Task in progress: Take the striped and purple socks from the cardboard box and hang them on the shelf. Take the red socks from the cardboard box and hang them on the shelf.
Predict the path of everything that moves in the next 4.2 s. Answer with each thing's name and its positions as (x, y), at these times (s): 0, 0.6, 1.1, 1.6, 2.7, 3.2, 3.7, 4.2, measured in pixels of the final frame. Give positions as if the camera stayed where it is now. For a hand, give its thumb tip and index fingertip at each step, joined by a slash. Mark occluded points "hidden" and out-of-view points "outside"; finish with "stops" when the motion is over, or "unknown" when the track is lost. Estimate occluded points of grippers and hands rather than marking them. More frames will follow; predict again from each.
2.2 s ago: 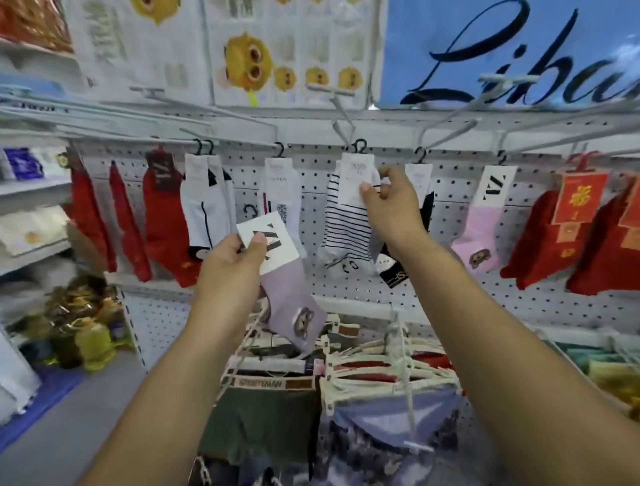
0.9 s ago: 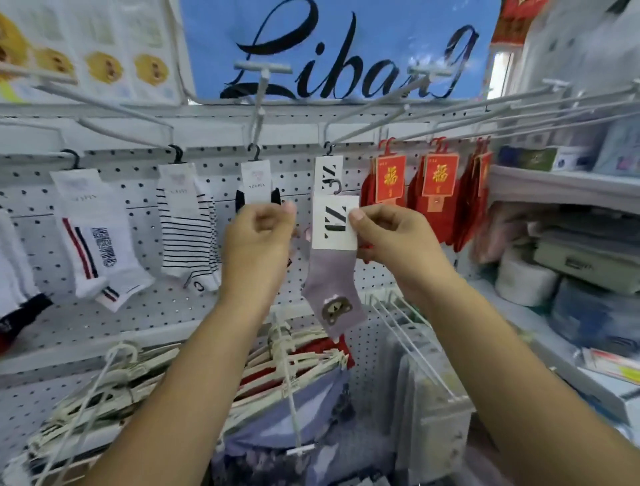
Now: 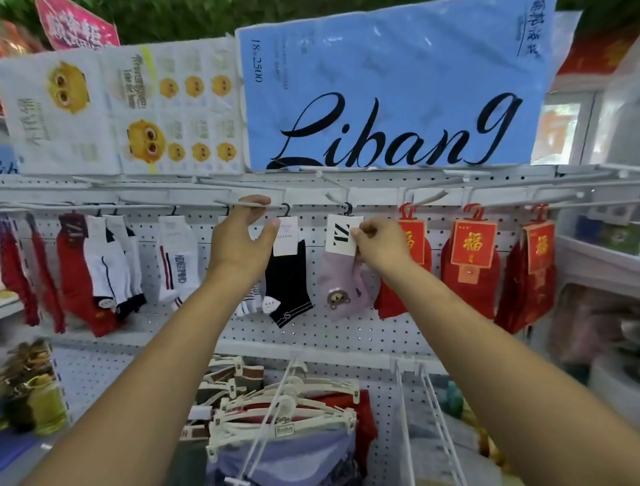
left hand: (275, 221)/(271, 204) (262, 269)/(252, 235) (19, 445)/(35, 380) outside outside outside outside outside
right hand: (355, 228)/(353, 233) (347, 258)/(359, 237) (92, 430)/(122, 366) outside outside outside outside outside

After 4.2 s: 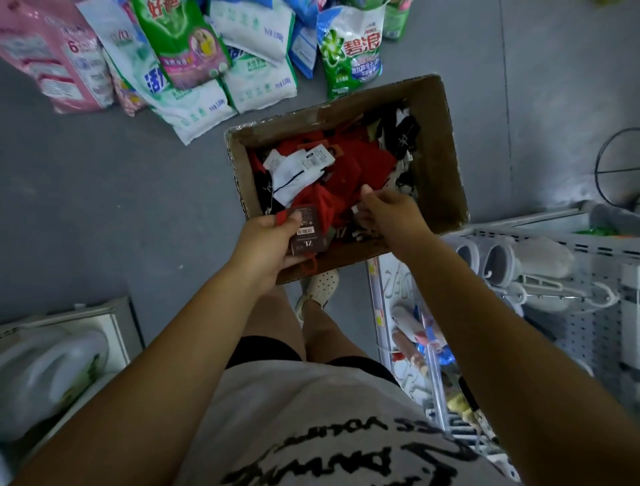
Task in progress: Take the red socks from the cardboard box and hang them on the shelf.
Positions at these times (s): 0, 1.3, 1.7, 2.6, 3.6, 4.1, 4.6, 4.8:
red socks with gold characters: (318, 208) (333, 247) (430, 400) outside outside outside outside outside
red socks with gold characters: (360, 170) (450, 202) (499, 294) outside outside outside outside outside
left hand: (300, 215)/(305, 221) (319, 208)/(331, 206) (493, 325)/(470, 283) outside outside outside outside outside
right hand: (363, 187)/(358, 200) (503, 214)/(497, 216) (550, 320)/(529, 315) outside outside outside outside outside

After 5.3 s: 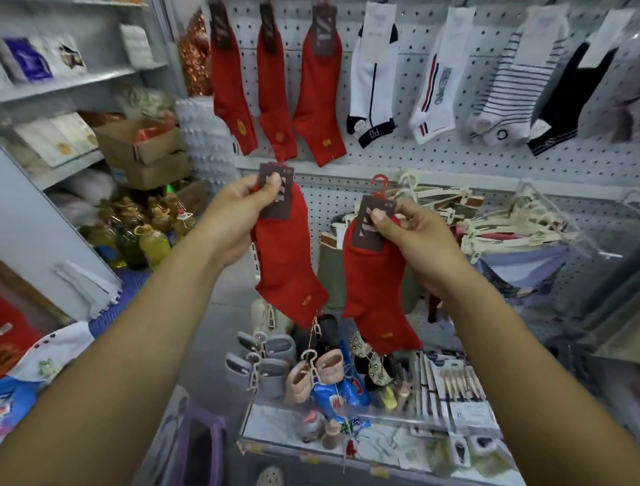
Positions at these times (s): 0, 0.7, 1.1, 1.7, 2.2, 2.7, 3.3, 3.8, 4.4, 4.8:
red socks with gold characters: (286, 253) (228, 183) (248, 185) (243, 183) (233, 181) (229, 206) (238, 154) (248, 126) (279, 123) (297, 120)
red socks with gold characters: (376, 281) (322, 184) (330, 201) (315, 194) (302, 204) (305, 233) (355, 127) (354, 117) (329, 85) (329, 85)
left hand: (278, 182)/(289, 182) (237, 117)/(244, 120) (268, 128)/(272, 133) (275, 138)/(271, 130) (261, 138)/(263, 137) (269, 182)/(277, 168) (258, 101)/(259, 103) (250, 40)/(263, 54) (273, 31)/(291, 52) (276, 27)/(283, 41)
right hand: (374, 216)/(368, 208) (309, 100)/(299, 104) (318, 122)/(309, 123) (284, 156)/(275, 164) (276, 189)/(273, 188) (307, 159)/(288, 175) (317, 56)/(324, 56) (319, 24)/(325, 20) (304, 48)/(306, 61) (318, 63)/(319, 71)

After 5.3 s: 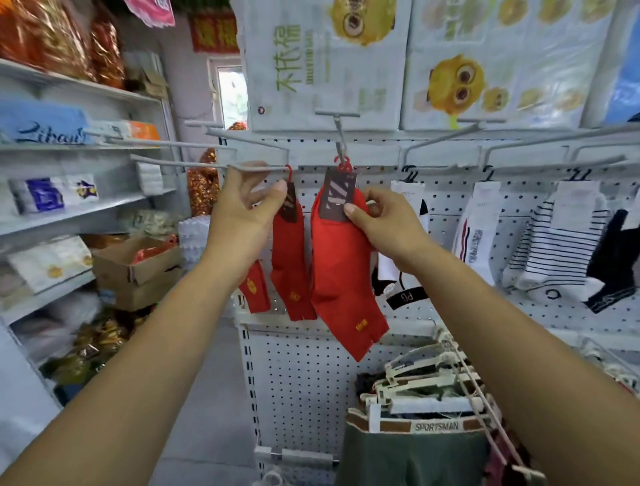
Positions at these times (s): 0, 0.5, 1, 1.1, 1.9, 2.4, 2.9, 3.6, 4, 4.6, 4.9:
red socks with gold characters: (342, 266) (337, 263) (345, 315) stops
left hand: (282, 185)/(270, 168) (282, 208)/(259, 174) (243, 366)/(228, 332) (221, 412)/(201, 378) outside outside outside outside outside outside outside
right hand: (347, 206)/(348, 208) (343, 256)/(352, 251) (323, 357)/(326, 327) (303, 391)/(300, 357) outside outside outside outside outside outside outside

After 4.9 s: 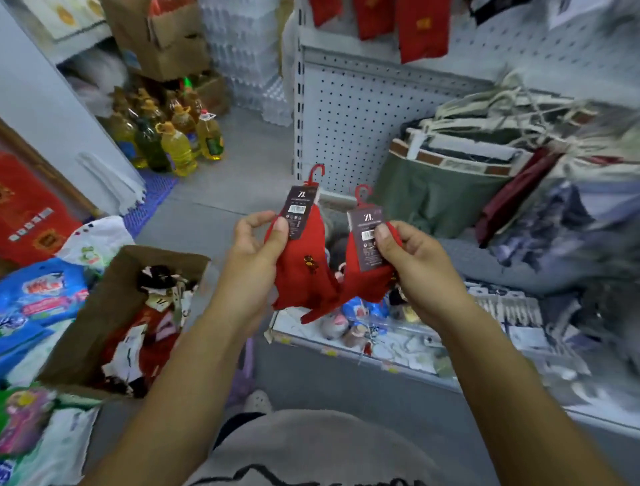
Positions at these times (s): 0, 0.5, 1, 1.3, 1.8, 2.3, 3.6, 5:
red socks with gold diamond emblem: (302, 259) (448, 358) (409, 318) (426, 293) (427, 332) (420, 339) (325, 93) (313, 73)
red socks with gold diamond emblem: (365, 271) (535, 391) (623, 415) outside (544, 398) (556, 407) (503, 81) outside
left hand: (284, 222)/(282, 216) (555, 337)/(522, 321) (489, 303)/(493, 309) (528, 298)/(528, 292) (544, 308)/(583, 323) (589, 315)/(570, 309) outside outside
right hand: (375, 224)/(363, 233) (575, 330)/(538, 320) outside outside (612, 352)/(582, 336) (582, 343)/(605, 344) outside outside

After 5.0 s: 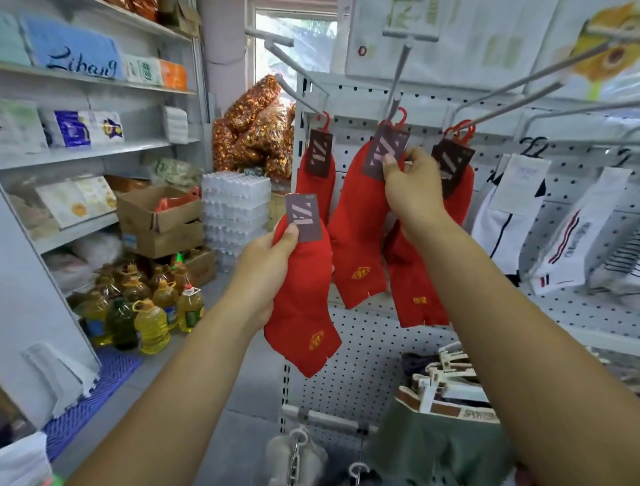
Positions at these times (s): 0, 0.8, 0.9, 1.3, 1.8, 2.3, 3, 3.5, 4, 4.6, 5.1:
red socks with gold diamond emblem: (302, 289) (313, 272) (317, 270) (352, 281) (346, 225) (316, 236) (312, 210) (312, 210) hidden hidden hidden
red socks with gold diamond emblem: (360, 220) (375, 225) (379, 223) (379, 223) hidden hidden hidden hidden hidden hidden hidden
left hand: (293, 226)/(311, 236) (322, 218)/(333, 222) (326, 218)/(336, 218) (372, 212)/(384, 220) (399, 118)/(403, 98) (401, 112)/(402, 103) (276, 361)/(263, 331) outside outside outside outside
right hand: (387, 154)/(384, 155) (393, 158)/(389, 171) (409, 160)/(403, 178) (399, 212)/(395, 213) (398, 159)/(398, 158) (388, 173)/(391, 178) (377, 302)/(375, 264) outside outside outside outside

